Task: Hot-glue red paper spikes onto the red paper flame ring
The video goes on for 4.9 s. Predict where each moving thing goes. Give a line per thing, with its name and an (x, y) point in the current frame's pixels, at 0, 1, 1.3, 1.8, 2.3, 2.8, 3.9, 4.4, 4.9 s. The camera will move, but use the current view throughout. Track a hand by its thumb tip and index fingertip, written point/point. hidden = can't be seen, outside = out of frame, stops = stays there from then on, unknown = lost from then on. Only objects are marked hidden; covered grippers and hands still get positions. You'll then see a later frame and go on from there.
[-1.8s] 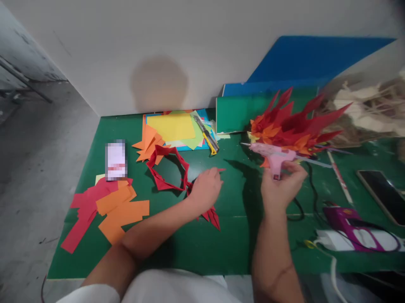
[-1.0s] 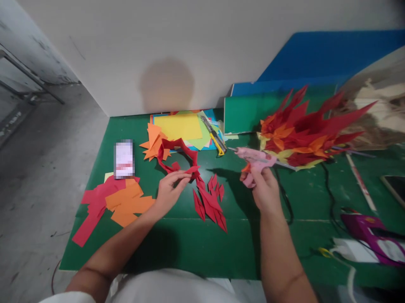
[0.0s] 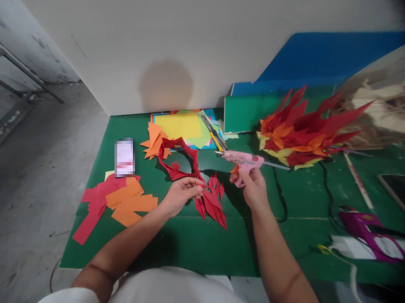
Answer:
pink hot glue gun: (245, 161) (247, 161) (247, 161) (246, 161) (247, 169) (240, 173) stops
red paper flame ring: (178, 159) (188, 148) stops
folded red paper spike: (199, 183) (200, 169) (199, 167) (198, 166) (196, 166) (196, 170) (197, 169) (195, 168) (194, 167)
left hand: (205, 187)/(202, 185) (202, 170)/(201, 171) (203, 169)/(196, 167) (200, 167)/(201, 164) (202, 167)/(198, 166) (200, 166)/(196, 164) (199, 163)/(197, 164) (197, 161)/(197, 162) (195, 160)/(195, 160)
right hand: (239, 167)/(239, 168) (239, 168)/(240, 170) (236, 168)/(238, 174) (236, 168)/(237, 174) (228, 173)/(234, 174) (227, 177)/(231, 180) (230, 179)/(234, 185) stops

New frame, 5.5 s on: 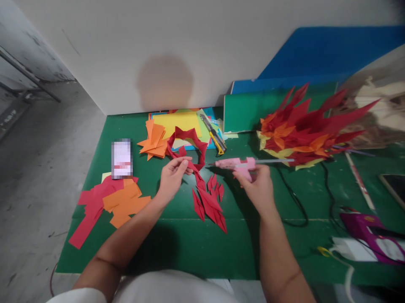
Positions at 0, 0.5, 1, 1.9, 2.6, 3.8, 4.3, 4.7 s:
folded red paper spike: (191, 166) (191, 166) (193, 167) (198, 165) (199, 161) (193, 160) stops
left hand: (190, 159)/(191, 159) (190, 162)/(193, 158) (192, 166)/(191, 164) (193, 168)/(197, 172) (190, 160)/(185, 161) stops
right hand: (233, 172)/(248, 168) (242, 166)/(247, 168) (194, 166)/(190, 167) (204, 159)/(205, 161) (206, 149)/(206, 152) (197, 156)/(195, 158) stops

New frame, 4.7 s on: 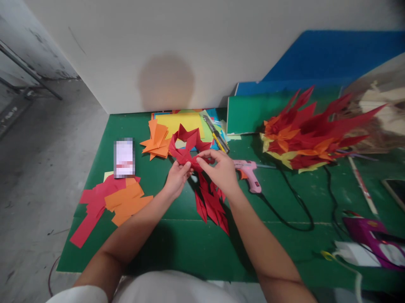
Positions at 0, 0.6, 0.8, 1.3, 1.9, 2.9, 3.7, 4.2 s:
pink hot glue gun: (246, 169) (246, 169) (246, 169) (246, 169) (246, 169) (246, 168) (249, 165) (255, 163)
red paper flame ring: (190, 146) (190, 146) (190, 146) (192, 143) (195, 139) (192, 142) stops
folded red paper spike: (196, 160) (193, 158) (192, 158) (191, 157) (192, 155) (187, 157) stops
folded red paper spike: hidden hidden hidden hidden hidden (205, 186) (207, 187) (199, 179)
left hand: (194, 161)/(187, 160) (192, 160)/(186, 159) (192, 161)/(186, 160) (191, 160)/(185, 158) (189, 158)/(182, 155) (204, 179)/(211, 179) (202, 187)/(210, 184) (207, 182)/(206, 179)
right hand: (199, 157)/(197, 157) (197, 163)/(193, 154) (197, 163)/(192, 154) (194, 163)/(191, 153) (200, 160)/(194, 144) (258, 166)/(251, 164) (252, 176)/(253, 171) (243, 172)/(250, 173)

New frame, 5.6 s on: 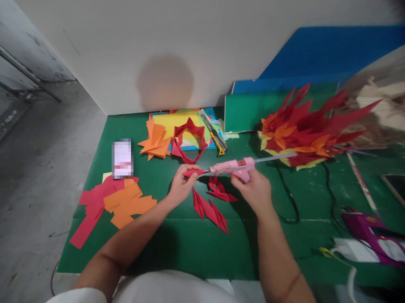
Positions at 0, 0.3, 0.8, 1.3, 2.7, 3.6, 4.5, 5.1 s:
red paper flame ring: (189, 141) (189, 141) (189, 141) (189, 141) (189, 141) (189, 141) (189, 146) (192, 155)
folded red paper spike: (194, 173) (194, 172) (195, 171) (194, 171) (187, 167) (194, 169) (199, 164) (206, 155)
left hand: (197, 172)/(198, 169) (197, 172)/(199, 169) (197, 171)/(197, 168) (195, 170)/(196, 168) (180, 163)/(182, 163) (178, 162)/(181, 162) (187, 162)/(184, 158) (190, 164)/(185, 159)
right hand: (232, 174)/(238, 176) (233, 175)/(238, 176) (237, 174)/(242, 177) (242, 175)/(249, 179) (238, 166)/(245, 169) (196, 163)/(198, 166) (205, 158)/(211, 158) (214, 146)/(218, 149)

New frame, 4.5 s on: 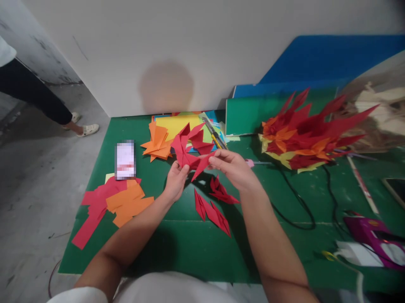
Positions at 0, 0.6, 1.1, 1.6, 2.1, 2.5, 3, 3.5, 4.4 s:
red paper flame ring: (192, 148) (194, 157) stops
folded red paper spike: (202, 165) (208, 157) (204, 160) stops
right hand: (208, 159)/(214, 160) (217, 148)/(221, 151) (209, 152)/(215, 155) (208, 152)/(213, 156) (207, 153)/(212, 157) (196, 162)/(201, 154) (195, 163)/(198, 162) (190, 167)/(195, 164) (195, 164)/(193, 157)

